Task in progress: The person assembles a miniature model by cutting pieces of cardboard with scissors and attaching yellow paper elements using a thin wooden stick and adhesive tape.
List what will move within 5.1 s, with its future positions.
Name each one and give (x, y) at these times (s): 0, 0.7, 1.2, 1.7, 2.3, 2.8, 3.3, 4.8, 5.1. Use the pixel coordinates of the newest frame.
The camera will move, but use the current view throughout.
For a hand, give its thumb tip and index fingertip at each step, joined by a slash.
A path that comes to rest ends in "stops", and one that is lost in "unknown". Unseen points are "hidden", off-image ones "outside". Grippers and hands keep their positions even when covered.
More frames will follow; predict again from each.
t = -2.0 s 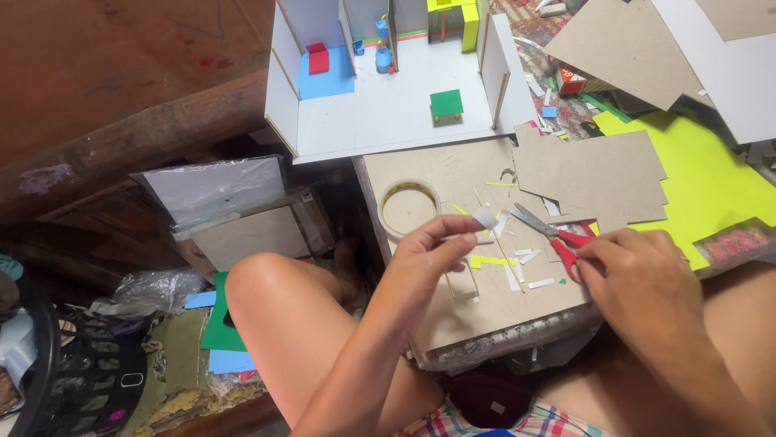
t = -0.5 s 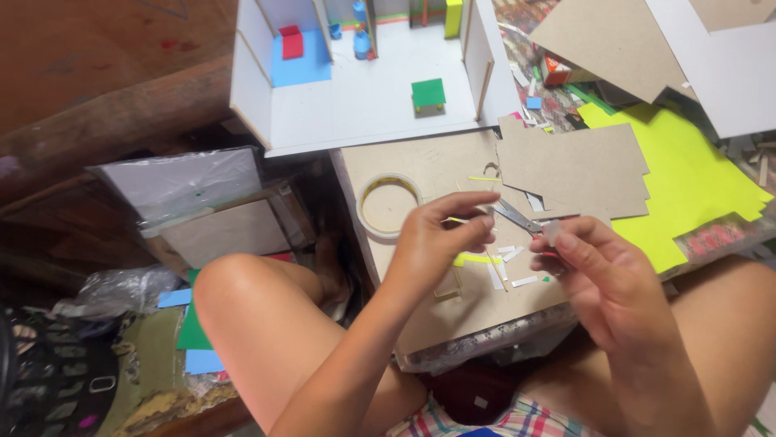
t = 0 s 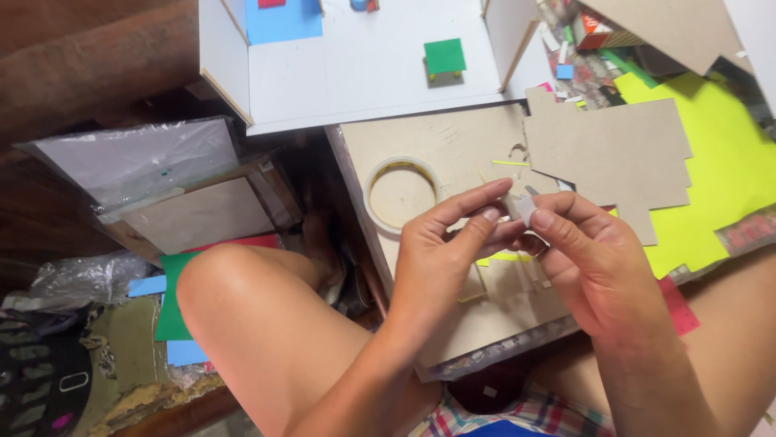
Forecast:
small piece of adhesive tape: (525, 209) (504, 209) (505, 211) (501, 217) (492, 211) (506, 221) (519, 219) (515, 246) (515, 242)
small cardboard strip: (510, 206) (502, 212) (504, 213) (500, 218) (491, 210) (505, 221) (518, 220) (516, 247) (515, 242)
left hand: (494, 214)/(509, 185) (494, 220)/(497, 188) (496, 222)/(495, 193) (490, 221)/(489, 192) (483, 215)/(478, 194) (496, 228)/(494, 211) (485, 225)/(486, 197) (502, 254)/(499, 243) (496, 248)/(503, 235)
right hand: (545, 216)/(532, 211) (524, 220)/(523, 212) (523, 223)/(523, 215) (526, 222)/(522, 215) (534, 228)/(518, 216) (523, 235)/(544, 187) (538, 236)/(552, 199) (533, 260)/(546, 222) (543, 249)/(540, 227)

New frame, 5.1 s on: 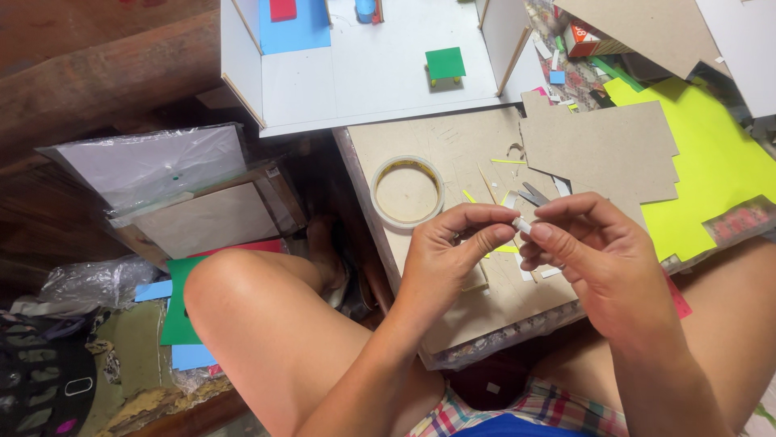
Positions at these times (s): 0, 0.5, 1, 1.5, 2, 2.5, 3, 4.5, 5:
small cardboard strip: (523, 226) (517, 229) (524, 241) (524, 237) (520, 236) (520, 246) (523, 250) (509, 246) (515, 248)
left hand: (505, 231)/(512, 219) (508, 227)/(508, 220) (514, 232)/(517, 226) (517, 225)/(522, 225) (503, 218)/(515, 218) (515, 230)/(517, 230) (518, 235)/(519, 234) (504, 231)/(503, 228) (507, 232)/(505, 230)
right hand: (549, 232)/(545, 212) (531, 241)/(523, 229) (545, 244)/(532, 236) (542, 247)/(529, 235) (542, 241)/(530, 233) (539, 247)/(528, 242) (542, 250)/(531, 247) (523, 242)/(516, 239) (533, 242)/(521, 242)

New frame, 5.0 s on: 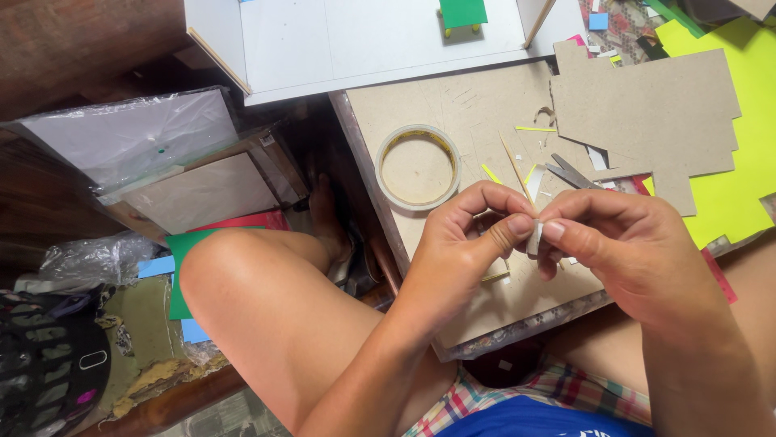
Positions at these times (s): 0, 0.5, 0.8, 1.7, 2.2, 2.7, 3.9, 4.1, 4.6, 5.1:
small cardboard strip: (535, 238) (535, 234) (539, 242) (487, 223) (489, 238) (493, 247) (478, 252) (476, 255) stops
left hand: (527, 221)/(525, 218) (524, 222)/(524, 219) (527, 234)/(525, 229) (484, 214)/(480, 210) (468, 231)/(476, 229) (467, 234)/(484, 233) (419, 273)/(456, 257) (415, 269)/(453, 257) (452, 282)/(455, 255) (470, 288)/(457, 255)
right hand: (556, 230)/(542, 230) (553, 226)/(542, 226) (554, 223)/(532, 235) (604, 225)/(602, 194) (508, 271)/(522, 249) (504, 256)/(502, 239) (488, 266)/(474, 238) (489, 267)/(473, 240) (489, 272)/(478, 244) (485, 274)/(476, 247)

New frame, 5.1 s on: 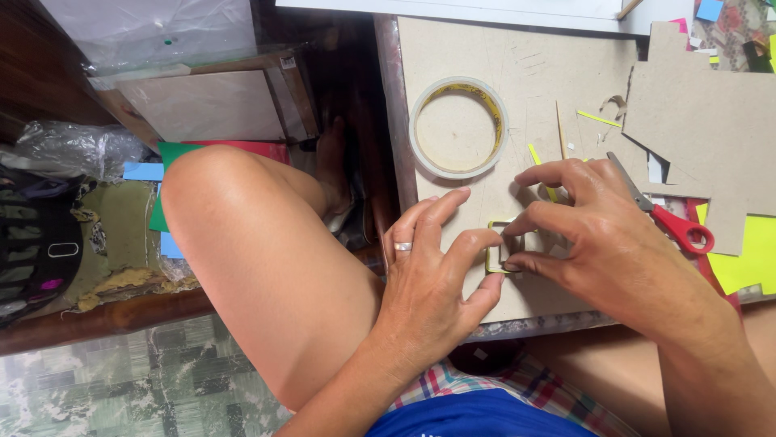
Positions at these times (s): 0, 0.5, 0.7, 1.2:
left hand: (496, 278)/(494, 239) (497, 278)/(499, 249) (497, 278)/(497, 248) (499, 281)/(506, 255)

